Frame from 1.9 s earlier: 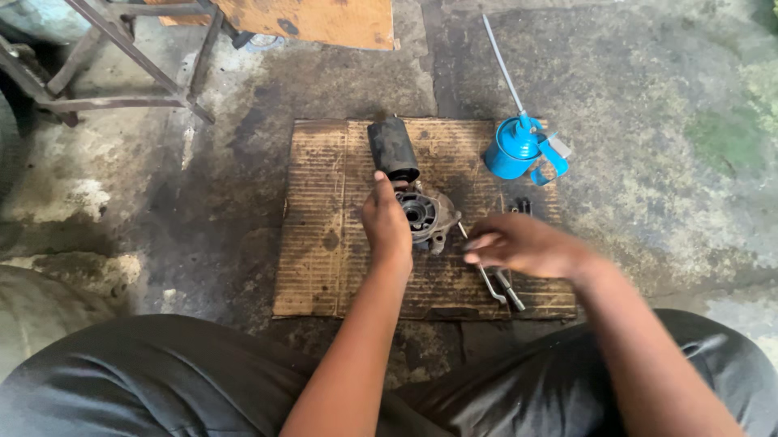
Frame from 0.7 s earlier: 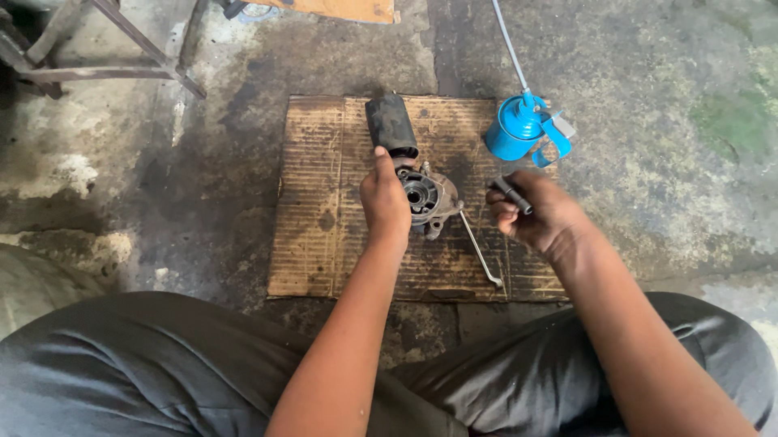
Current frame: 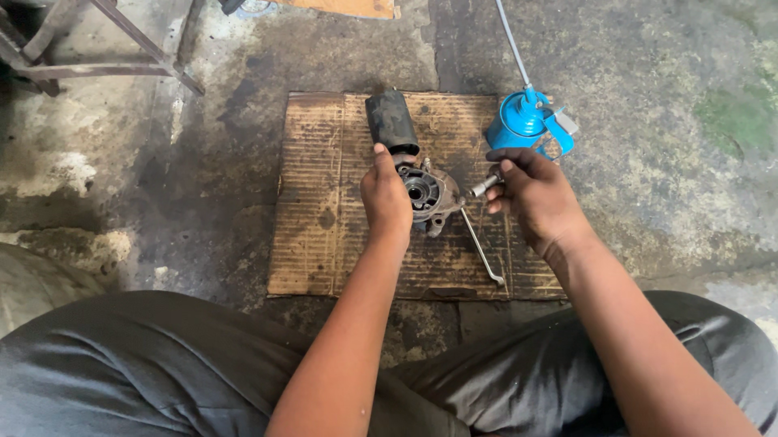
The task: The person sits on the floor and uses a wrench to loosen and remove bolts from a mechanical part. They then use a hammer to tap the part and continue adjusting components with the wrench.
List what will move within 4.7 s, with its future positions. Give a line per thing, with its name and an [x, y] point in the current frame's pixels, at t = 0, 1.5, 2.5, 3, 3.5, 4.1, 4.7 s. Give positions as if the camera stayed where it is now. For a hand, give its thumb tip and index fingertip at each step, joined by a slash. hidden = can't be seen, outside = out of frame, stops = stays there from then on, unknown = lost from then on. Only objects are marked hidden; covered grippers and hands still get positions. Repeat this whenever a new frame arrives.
grey cast metal housing: [429, 197] [429, 198] [444, 201] [439, 192] stops
silver ring wrench: [480, 246] [480, 246] [480, 246] [480, 246] [494, 200] [553, 182] [543, 204]
long steel socket: [486, 186] [461, 198] [464, 194] [472, 188] [470, 188] stops
left hand: [377, 145]/[414, 161] [381, 144]/[414, 162] [472, 216]/[465, 172] [473, 207]/[462, 191] [471, 210]/[458, 191] stops
right hand: [504, 163]/[491, 158] [449, 187]/[470, 176] [458, 194]/[467, 174] [495, 158]/[500, 163] [488, 190]/[484, 198] [556, 189]/[550, 177] [541, 208]/[537, 195]

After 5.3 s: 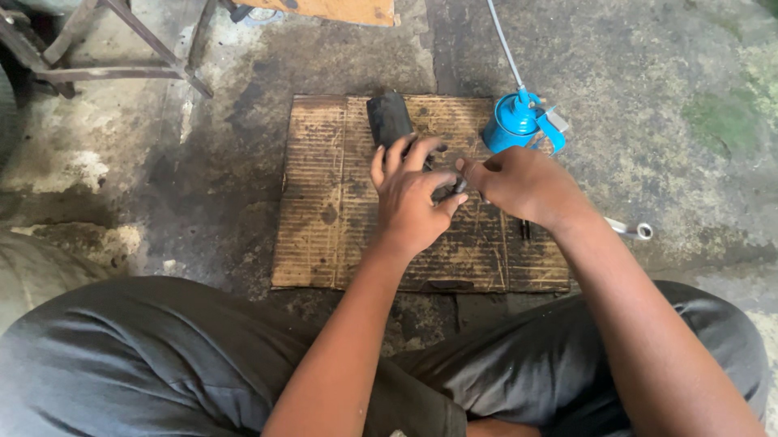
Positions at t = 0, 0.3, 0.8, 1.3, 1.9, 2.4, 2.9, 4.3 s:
grey cast metal housing: [438, 189] [436, 188] [433, 190] [440, 182] [432, 197] [467, 261] [427, 187] [427, 183]
silver ring wrench: [557, 209] [559, 208] [564, 211] [585, 190] [555, 173] [533, 194] [577, 217] [582, 224]
long steel socket: [459, 185] [458, 188] [471, 193] [476, 189] [472, 217] [479, 207] [473, 195] [477, 195]
left hand: [463, 201]/[455, 182] [453, 204]/[442, 189] [417, 162]/[423, 171] [415, 150]/[426, 157] [414, 144]/[433, 161] [484, 206]/[497, 211] [400, 143]/[407, 158] [401, 140]/[411, 156]
right hand: [462, 164]/[496, 194] [454, 174]/[481, 190] [466, 174]/[496, 191] [483, 155]/[510, 164] [454, 196]/[484, 203] [509, 163]/[535, 193] [483, 168]/[504, 188] [490, 165]/[510, 189]

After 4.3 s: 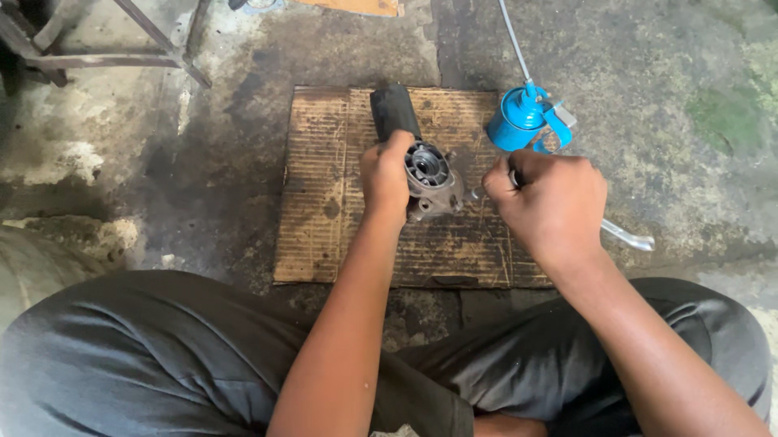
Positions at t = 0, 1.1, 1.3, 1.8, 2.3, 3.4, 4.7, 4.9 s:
grey cast metal housing: [432, 178] [439, 239] [440, 194] [452, 192] [457, 192] [490, 206] [477, 187] [476, 185]
silver ring wrench: [596, 222] [552, 196] [602, 205] [536, 161] [533, 162] [562, 228] [574, 140] [572, 148]
long steel socket: [485, 191] [493, 210] [516, 172] [499, 166] [494, 167] [513, 160] [535, 153] [529, 164]
threaded steel stud bolt: hidden hidden [468, 180] [477, 173] [475, 172] hidden [508, 181] [510, 173]
left hand: [405, 134]/[415, 151] [459, 189]/[459, 202] [427, 143]/[431, 162] [434, 142]/[435, 163] [445, 142]/[441, 160] [528, 222]/[456, 177] [473, 175]/[478, 157] [470, 169]/[473, 152]
right hand: [499, 161]/[518, 186] [523, 173]/[550, 202] [535, 144]/[550, 163] [513, 138]/[526, 166] [513, 142]/[521, 167] [539, 138]/[544, 153] [555, 117]/[566, 138] [551, 129]/[565, 152]

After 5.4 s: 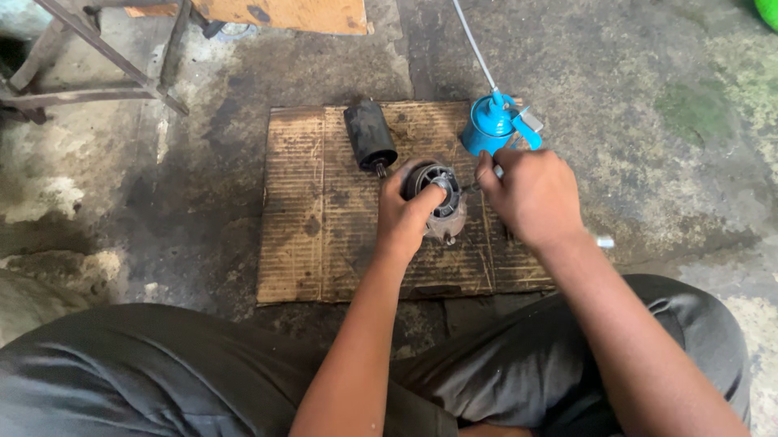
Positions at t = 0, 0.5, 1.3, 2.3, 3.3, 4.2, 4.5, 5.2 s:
grey cast metal housing: [439, 202] [434, 196] [424, 194] [365, 176] [402, 201] [414, 203] [413, 202] [408, 206]
silver ring wrench: [553, 211] [563, 198] [494, 217] [489, 222] [438, 215] stops
long steel socket: [478, 185] [479, 177] [472, 165] [434, 220] [442, 190] [441, 181] [440, 182] [438, 187]
threaded steel stud bolt: [466, 189] [462, 183] [449, 181] [383, 286] hidden hidden hidden hidden
left hand: [438, 187]/[440, 169] [427, 179]/[427, 159] [415, 178]/[418, 165] [352, 163]/[347, 152] [383, 178]/[387, 175] [399, 178]/[396, 186] [398, 179]/[400, 181] [395, 166]/[404, 170]
right hand: [481, 159]/[501, 178] [470, 160]/[497, 174] [510, 138]/[465, 158] [433, 226]/[425, 210] [448, 185]/[453, 184] [444, 168]/[459, 161] [443, 171]/[457, 162] [437, 168]/[453, 168]

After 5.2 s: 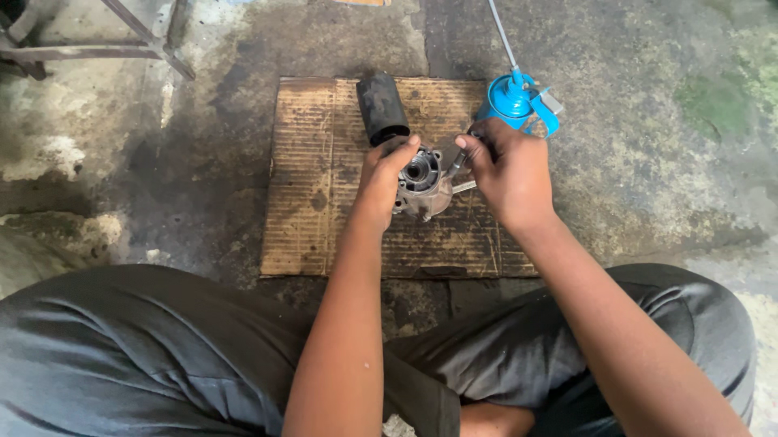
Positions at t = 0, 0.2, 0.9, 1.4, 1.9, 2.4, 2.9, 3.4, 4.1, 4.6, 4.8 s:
grey cast metal housing: [423, 182] [421, 180] [424, 190] [429, 201] [427, 201] [428, 197] [430, 198] [434, 200] [439, 180] [426, 186] [422, 183]
silver ring wrench: [464, 187] [464, 187] [464, 187] [464, 187] [450, 172] [509, 171] [510, 175] [528, 188] [546, 192] [551, 191] [553, 191]
long steel socket: [458, 161] [456, 156] [450, 159] [441, 160] [435, 160] [438, 161] [441, 162] [445, 166] [454, 162] stops
left hand: [413, 139]/[421, 145] [411, 135]/[419, 144] [437, 173]/[426, 152] [437, 178]/[428, 168] [436, 176]/[423, 170] [437, 176]/[425, 175] [439, 175]/[429, 175] [442, 177]/[434, 175] [440, 165]/[422, 159] [407, 157]/[415, 167] [406, 156]/[413, 166]
right hand: [459, 141]/[474, 142] [453, 147]/[468, 137] [448, 151]/[457, 151] [450, 164]/[450, 153] [458, 184]/[453, 173] [477, 157]/[484, 160] [478, 160]/[489, 176] [455, 141]/[473, 169] [456, 152]/[465, 156] [466, 133]/[475, 143] [465, 139]/[477, 144]

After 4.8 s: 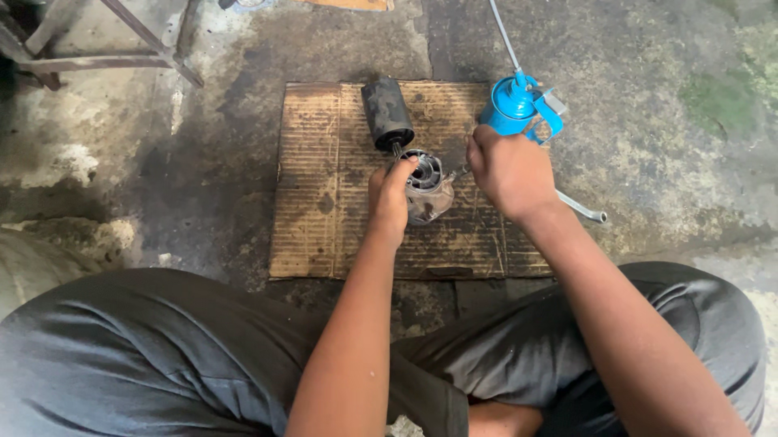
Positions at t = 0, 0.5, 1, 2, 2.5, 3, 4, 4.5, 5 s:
grey cast metal housing: [427, 187] [434, 188] [438, 172] [444, 190] [438, 184] [453, 184] [446, 185] [460, 167] [452, 139]
silver ring wrench: [556, 193] [561, 221] [504, 150] [590, 200] [581, 207] [575, 214] [578, 188] [570, 187] [557, 115]
long steel socket: [463, 169] [464, 180] [473, 162] [476, 169] [479, 170] [478, 169] [477, 166] hidden hidden
left hand: [411, 161]/[418, 171] [428, 162]/[428, 174] [422, 134]/[424, 158] [431, 144]/[426, 168] [432, 144]/[432, 153] [453, 143]/[437, 171] [457, 227]/[407, 181] [471, 195]/[444, 172] [481, 175]/[464, 145]
right hand: [469, 143]/[480, 148] [471, 147]/[484, 160] [481, 136]/[492, 150] [486, 152]/[495, 151] [483, 148]/[491, 156] [482, 147]/[496, 157] [475, 154]/[491, 156] [485, 159]/[495, 164] [533, 115]/[537, 126]

